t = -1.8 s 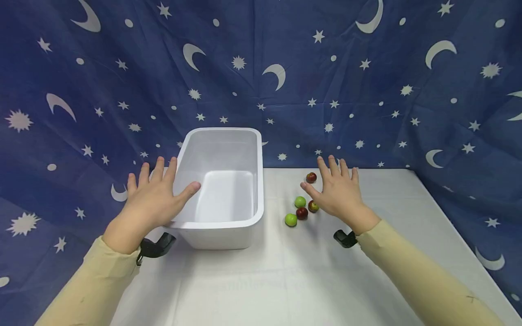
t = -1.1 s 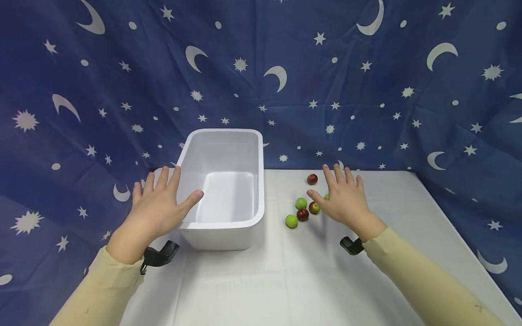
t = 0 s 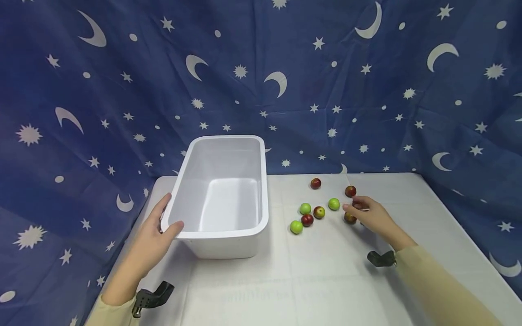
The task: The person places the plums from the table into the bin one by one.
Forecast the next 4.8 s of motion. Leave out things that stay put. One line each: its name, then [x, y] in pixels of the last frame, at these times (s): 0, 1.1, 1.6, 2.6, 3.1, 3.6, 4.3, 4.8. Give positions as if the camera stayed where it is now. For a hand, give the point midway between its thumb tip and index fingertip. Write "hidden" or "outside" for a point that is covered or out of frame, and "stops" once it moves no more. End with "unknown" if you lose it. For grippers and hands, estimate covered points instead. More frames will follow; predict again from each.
red plum: [350, 217] [349, 217] [350, 217] [311, 177] [282, 167] [249, 166] [227, 182] [227, 187]
left hand: [175, 206] [173, 213] [175, 209] [175, 213] stops
right hand: [348, 202] [346, 216] [347, 216] [310, 178] [278, 169] [245, 167] [225, 183] [226, 189]

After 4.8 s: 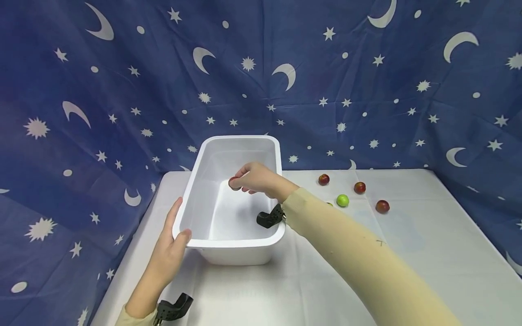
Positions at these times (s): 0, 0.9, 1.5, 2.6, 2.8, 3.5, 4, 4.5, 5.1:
red plum: [383, 206] [383, 206] [383, 206] [383, 206] [381, 206] [381, 207] [382, 206] [384, 202] [359, 174]
right hand: [233, 184] [249, 163] [310, 179] [379, 195] [378, 200] [378, 204] [380, 205] [381, 200] [355, 172]

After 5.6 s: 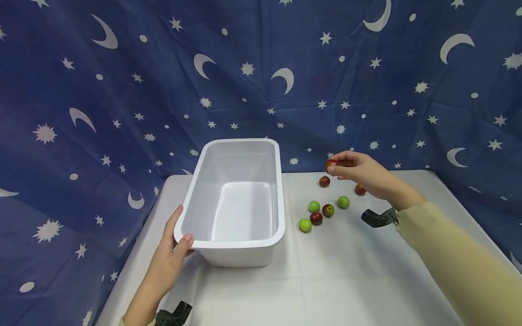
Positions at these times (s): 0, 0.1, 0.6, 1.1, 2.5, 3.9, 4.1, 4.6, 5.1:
red plum: [331, 166] [326, 166] [297, 159] [256, 162] [237, 191] [265, 236] stops
right hand: [328, 167] [324, 166] [294, 159] [254, 161] [235, 192] [313, 182] [322, 190] [325, 201] [323, 208]

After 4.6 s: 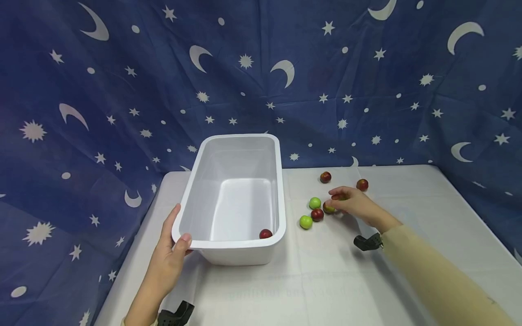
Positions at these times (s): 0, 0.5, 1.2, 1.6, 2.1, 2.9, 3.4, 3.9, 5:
red and yellow-green plum: [329, 207] [326, 207] [328, 208] [331, 201] [327, 178] [295, 161] [266, 162] [254, 150] [232, 176]
right hand: [327, 198] [324, 205] [325, 207] [330, 201] [326, 178] [295, 162] [267, 161] [251, 149] [233, 177]

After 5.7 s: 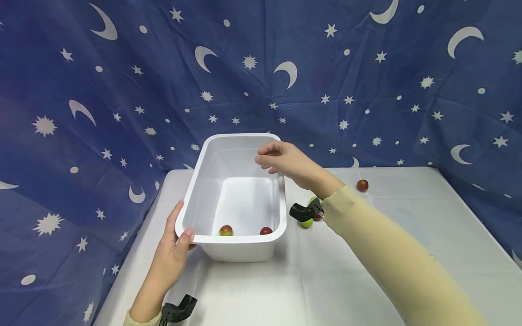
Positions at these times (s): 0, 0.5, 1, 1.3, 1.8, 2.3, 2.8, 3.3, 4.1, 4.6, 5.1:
green plum: [347, 197] [347, 197] [347, 197] [347, 197] [347, 196] [345, 198] [346, 197] [350, 195] [331, 175] [329, 174] [321, 169]
right hand: [257, 159] [307, 166] [341, 179] [349, 184] [348, 195] [345, 197] [344, 197] [350, 194] [330, 175] [328, 173] [319, 171]

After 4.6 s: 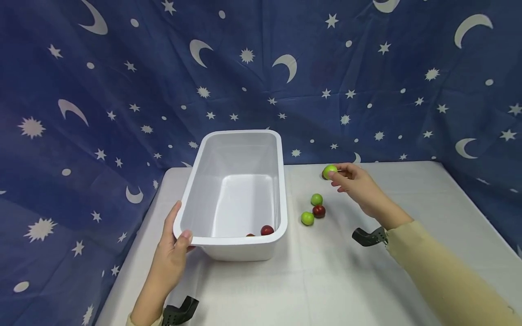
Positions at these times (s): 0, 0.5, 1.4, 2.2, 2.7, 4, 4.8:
green plum: [330, 172] [323, 168] [300, 158] [246, 146] [233, 179] [216, 236] [216, 236]
right hand: [329, 170] [320, 168] [299, 158] [243, 148] [231, 181] [269, 154] [310, 181]

